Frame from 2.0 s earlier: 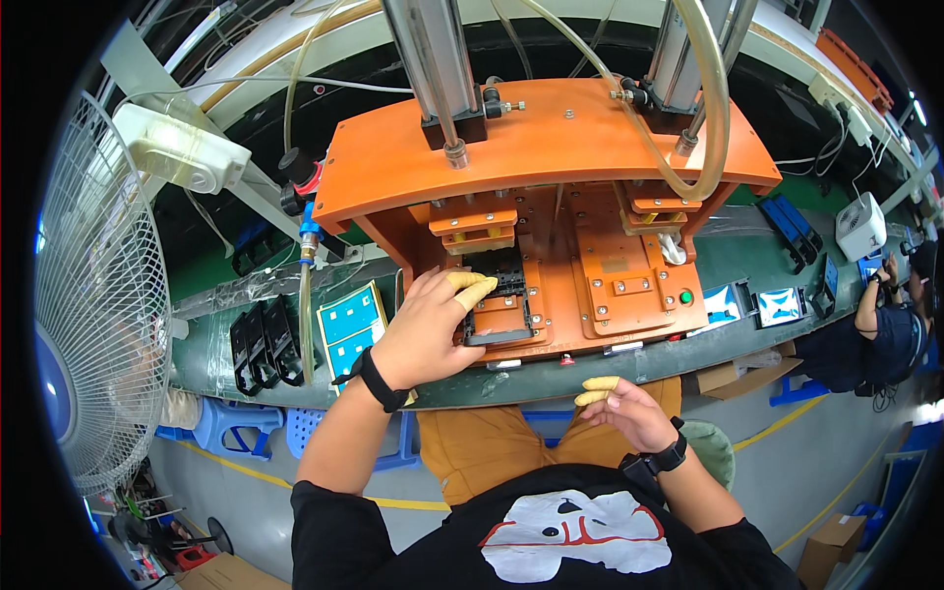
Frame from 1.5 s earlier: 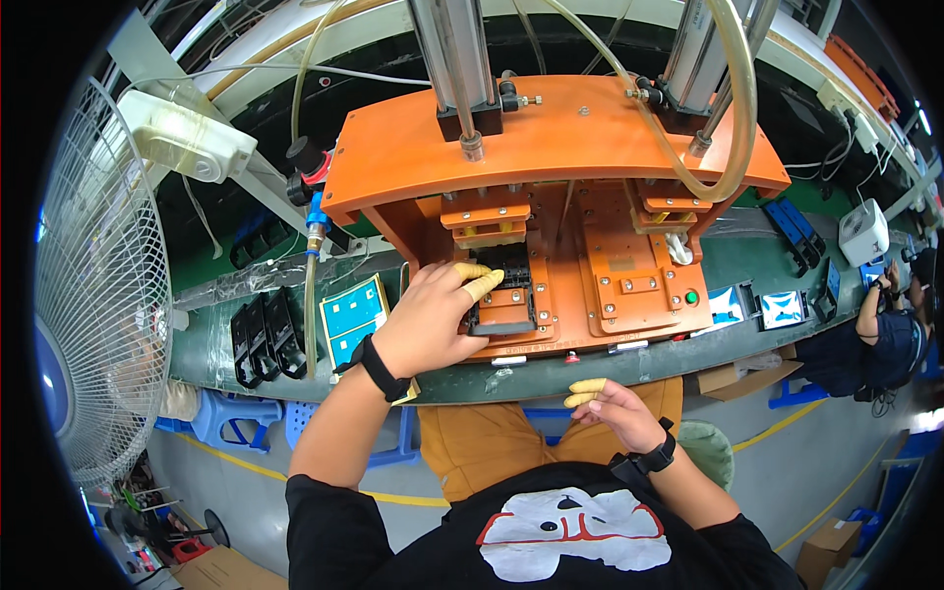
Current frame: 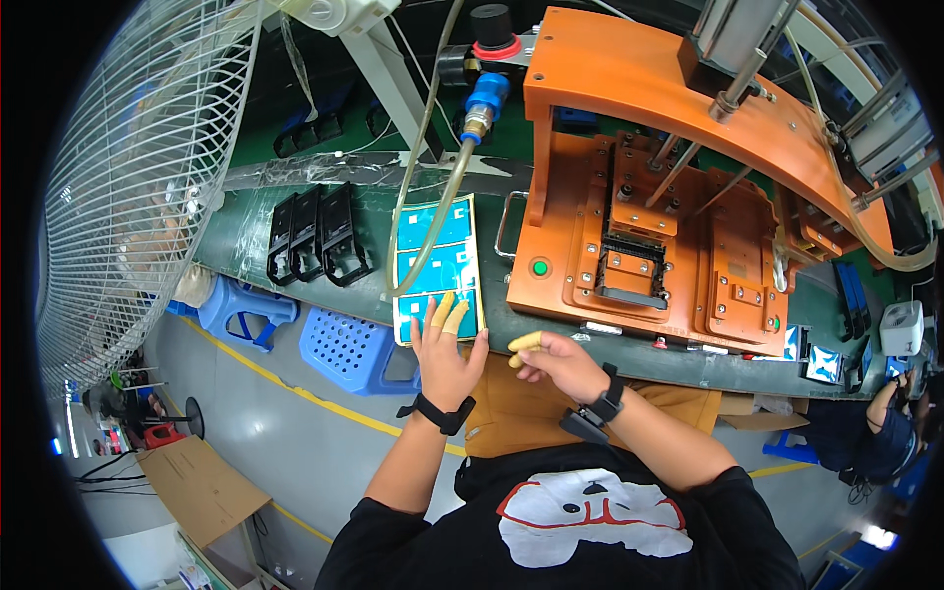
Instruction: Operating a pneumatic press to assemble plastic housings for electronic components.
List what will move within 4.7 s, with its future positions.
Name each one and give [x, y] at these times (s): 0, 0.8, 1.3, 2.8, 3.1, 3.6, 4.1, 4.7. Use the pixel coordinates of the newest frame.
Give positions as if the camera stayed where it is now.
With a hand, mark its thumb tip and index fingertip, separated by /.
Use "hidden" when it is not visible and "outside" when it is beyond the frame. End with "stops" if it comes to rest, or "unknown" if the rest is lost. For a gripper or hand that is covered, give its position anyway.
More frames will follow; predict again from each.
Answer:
black plastic housing: hidden hidden hidden hidden hidden hidden [829, 300] [791, 356]
blue adhesive film: [434, 317] [366, 289] [453, 380] hidden hidden hidden [596, 228] [627, 226]
left hand: [480, 336]/[464, 305] [331, 284]/[320, 273] [450, 405]/[446, 368] [555, 163]/[563, 147] [559, 171]/[566, 154] [566, 173]/[573, 155] [585, 176]/[594, 158] [596, 241]/[604, 222]
right hand: [521, 351]/[511, 350] [473, 332]/[487, 340] [629, 333]/[651, 298] [832, 233]/[824, 241] [780, 193]/[799, 190] [781, 198]/[792, 202] [846, 306]/[823, 307] [785, 434]/[758, 367]

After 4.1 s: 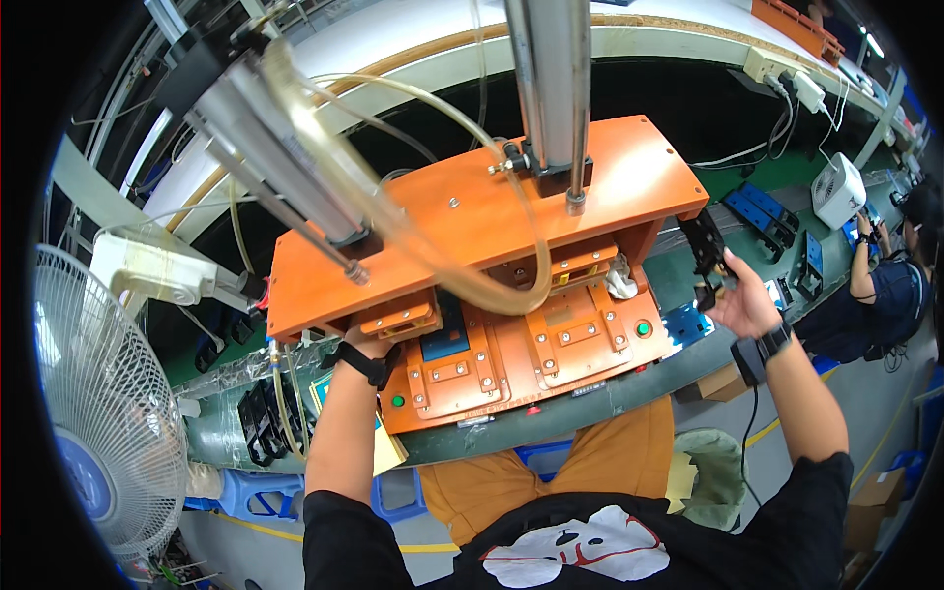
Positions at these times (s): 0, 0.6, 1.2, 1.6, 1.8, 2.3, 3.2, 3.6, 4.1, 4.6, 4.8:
black plastic housing: [708, 257] [651, 361] [541, 420] [460, 381] [447, 364] [448, 365] [449, 365] [449, 365] [449, 365] [567, 397] [703, 345]
blue adhesive film: [344, 425] [344, 425] [344, 425] [344, 425] [344, 425] [344, 425] [356, 418] [308, 414] [379, 494] [434, 422] [425, 374]
yellow backing sheet: [381, 440] [381, 440] [381, 440] [381, 440] [381, 440] [381, 440] [381, 440] [351, 424] stops
left hand: [415, 304]/[414, 285] [425, 362]/[426, 344] [528, 524]/[527, 464] [456, 438]/[452, 389] [435, 411]/[434, 356] [448, 418]/[429, 354] [389, 422]/[369, 409] [293, 415]/[301, 417] [350, 484]/[356, 481] [392, 395]/[398, 393] [382, 340]/[386, 337]
right hand: [728, 250]/[706, 266] [676, 439]/[631, 384] [582, 485]/[527, 446] [531, 406]/[489, 406] [549, 424]/[520, 417] [556, 446]/[539, 432] [439, 502]/[421, 476] [409, 491]/[393, 458] [465, 417]/[450, 393] [646, 382]/[631, 363] [793, 332]/[776, 327]

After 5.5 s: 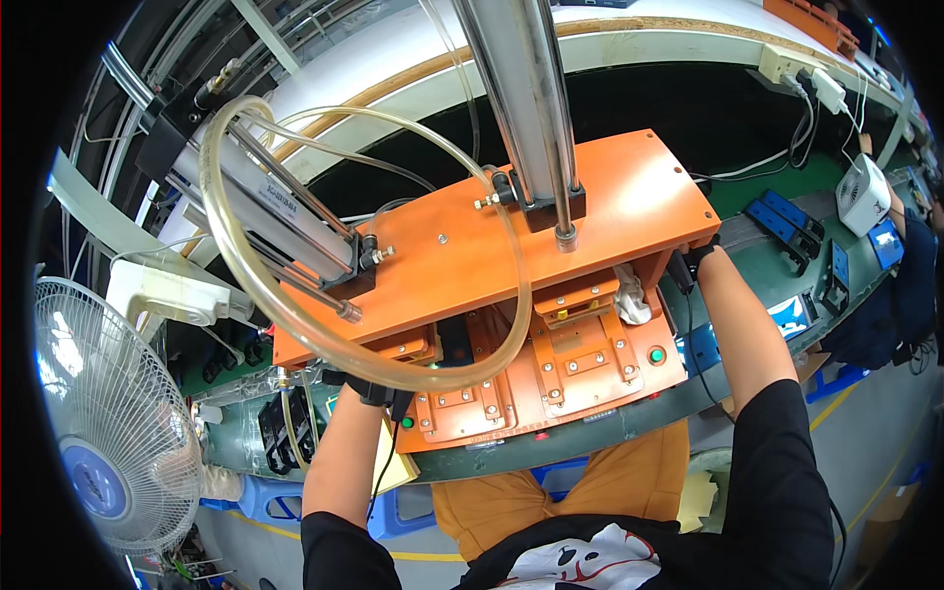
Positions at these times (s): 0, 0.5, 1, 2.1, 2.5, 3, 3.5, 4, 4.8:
black plastic housing: hidden hidden hidden [717, 260] [666, 438] [479, 427] [450, 391] stops
left hand: [415, 322]/[414, 300] [429, 319]/[429, 301] [438, 414]/[419, 367] [448, 424]/[425, 386] [511, 502]/[493, 464] [503, 493]/[481, 458] [449, 416]/[450, 377] [455, 425]/[453, 377] [440, 461]/[399, 419]
right hand: [667, 202]/[658, 205] [688, 242]/[680, 245] [684, 237]/[691, 232] [723, 242]/[716, 254] [689, 537]/[649, 471] [534, 484]/[493, 457] [571, 490]/[555, 466] [545, 504]/[530, 480] [538, 497]/[527, 481]

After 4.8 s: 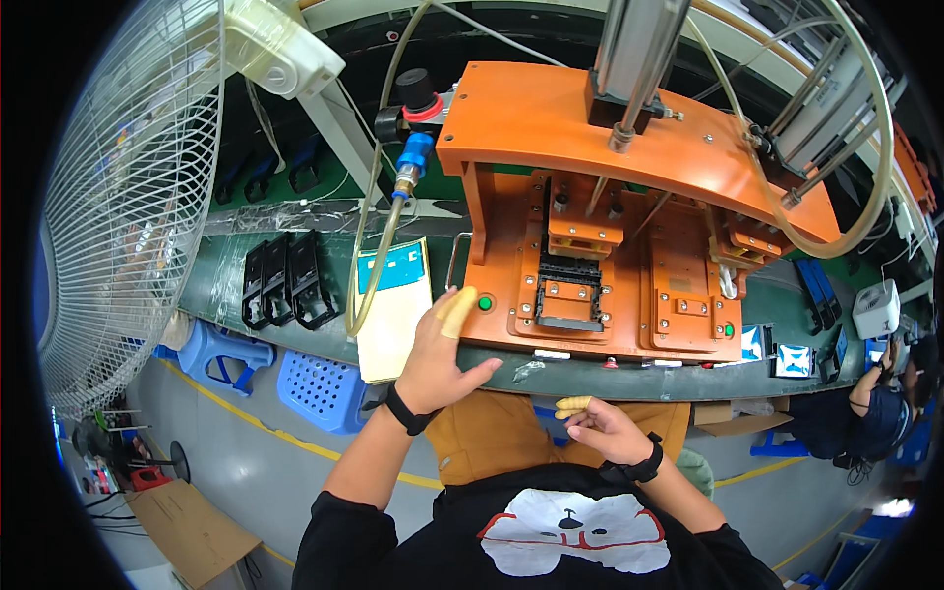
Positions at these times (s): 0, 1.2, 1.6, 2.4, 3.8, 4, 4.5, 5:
black plastic housing: [569, 285] [569, 285] [569, 285] [569, 285] [569, 285] [569, 285] [561, 283] [767, 367]
blue adhesive film: [391, 267] [473, 384] [502, 392] [494, 390] [525, 390] [526, 394] [509, 394] [514, 301]
yellow backing sheet: [392, 311] [510, 425] [535, 443] [532, 441] [654, 524] [658, 488] hidden hidden
left hand: [490, 361]/[468, 297] [546, 459]/[544, 444] [515, 422]/[508, 404] [489, 395]/[470, 369] [517, 390]/[522, 376] [516, 390]/[519, 375] [497, 397]/[504, 385] [512, 261]/[519, 250]
right hand: [571, 431]/[561, 410] [534, 397]/[508, 368] [528, 420]/[512, 388] [540, 427]/[524, 399] [658, 535]/[657, 535] [695, 473]/[694, 471] [563, 340]/[570, 325] [833, 387]/[826, 368]

